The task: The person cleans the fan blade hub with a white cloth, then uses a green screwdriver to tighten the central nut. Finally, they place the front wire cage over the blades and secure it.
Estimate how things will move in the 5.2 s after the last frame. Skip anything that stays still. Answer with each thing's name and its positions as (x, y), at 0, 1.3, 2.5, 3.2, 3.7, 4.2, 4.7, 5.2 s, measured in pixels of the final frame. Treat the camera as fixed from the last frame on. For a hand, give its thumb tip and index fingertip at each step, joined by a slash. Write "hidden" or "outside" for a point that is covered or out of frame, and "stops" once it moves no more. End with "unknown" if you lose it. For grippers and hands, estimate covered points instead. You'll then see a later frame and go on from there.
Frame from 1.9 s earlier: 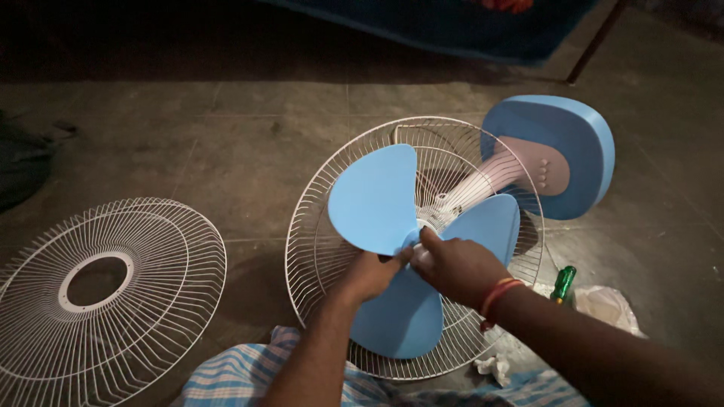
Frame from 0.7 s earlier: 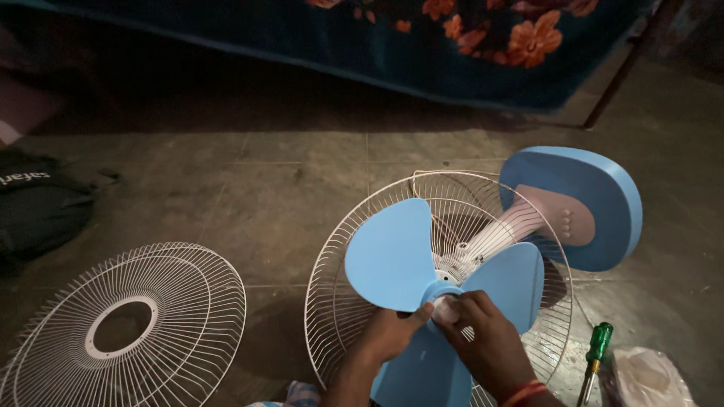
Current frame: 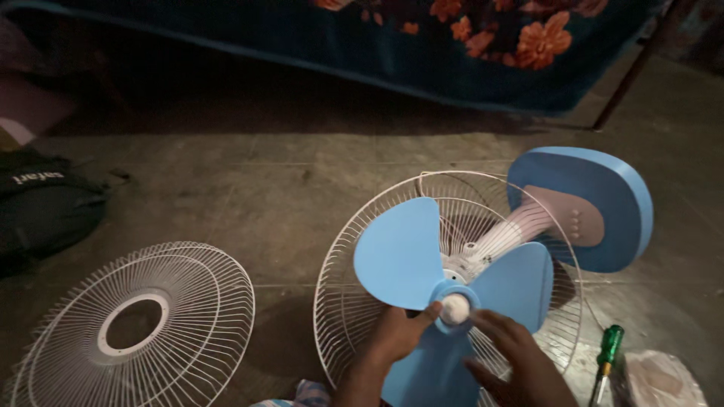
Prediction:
white wire front fan cage: (132, 326) (132, 326) (121, 319) (249, 242) (407, 224) (469, 300) (445, 306) (446, 314)
left hand: (442, 304)/(428, 287) (440, 309)/(429, 300) (183, 355)/(138, 319) (332, 265)/(289, 209) (395, 327)/(369, 259) (493, 406)/(470, 324) (494, 404)/(476, 330) (309, 256)/(280, 267)
right hand: (468, 364)/(471, 312) (464, 352)/(481, 319) (483, 322)/(506, 308) (581, 336)/(601, 313) (587, 296)/(536, 280) (643, 287)/(611, 298) (566, 293)/(558, 303) (579, 295)/(570, 310)

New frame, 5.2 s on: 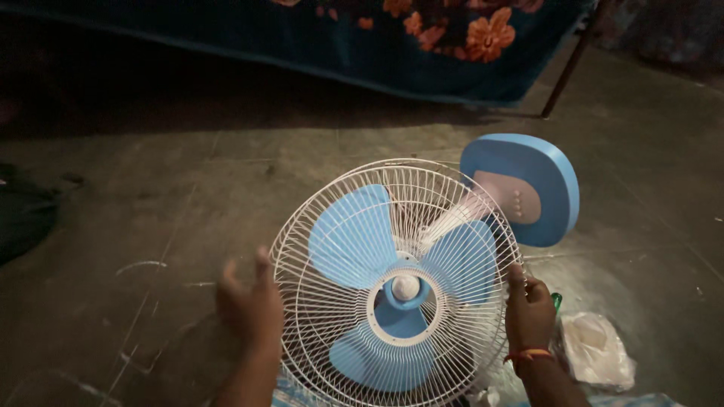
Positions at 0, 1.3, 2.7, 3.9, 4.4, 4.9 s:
left hand: (261, 246)/(237, 260) (262, 261)/(274, 282) (274, 263)/(276, 272) (281, 258)/(270, 259) (283, 254)/(276, 251) (285, 258)/(275, 246)
right hand: (515, 267)/(511, 282) (517, 266)/(509, 276) (516, 259)/(515, 269) (512, 257)/(517, 271) (509, 263)/(516, 273) (514, 263)/(525, 265)

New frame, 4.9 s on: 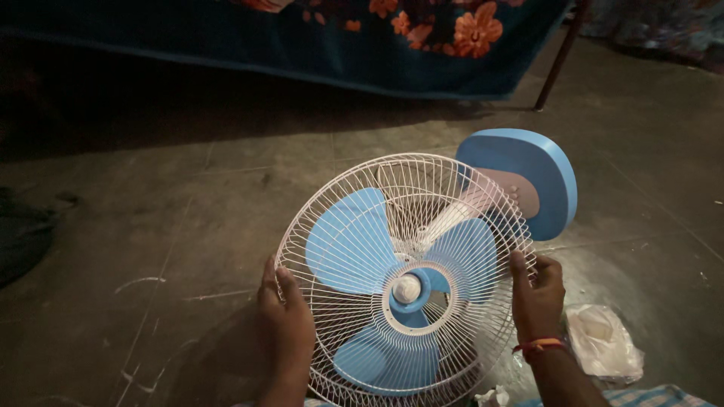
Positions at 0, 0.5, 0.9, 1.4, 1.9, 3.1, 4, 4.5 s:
small white cloth: (493, 398) (493, 398) (496, 402) (456, 385) (363, 306) (370, 307) (371, 298) (376, 330)
left hand: (282, 265)/(271, 253) (319, 267)/(274, 275) (321, 266)/(267, 280) (316, 266)/(264, 281) (321, 265)/(266, 277) stops
right hand: (515, 257)/(527, 259) (521, 259)/(527, 266) (540, 395)/(527, 381) (498, 370)/(503, 374) (373, 319)/(375, 294) (386, 298)/(380, 296) (387, 292)/(399, 289) (382, 334)/(386, 313)

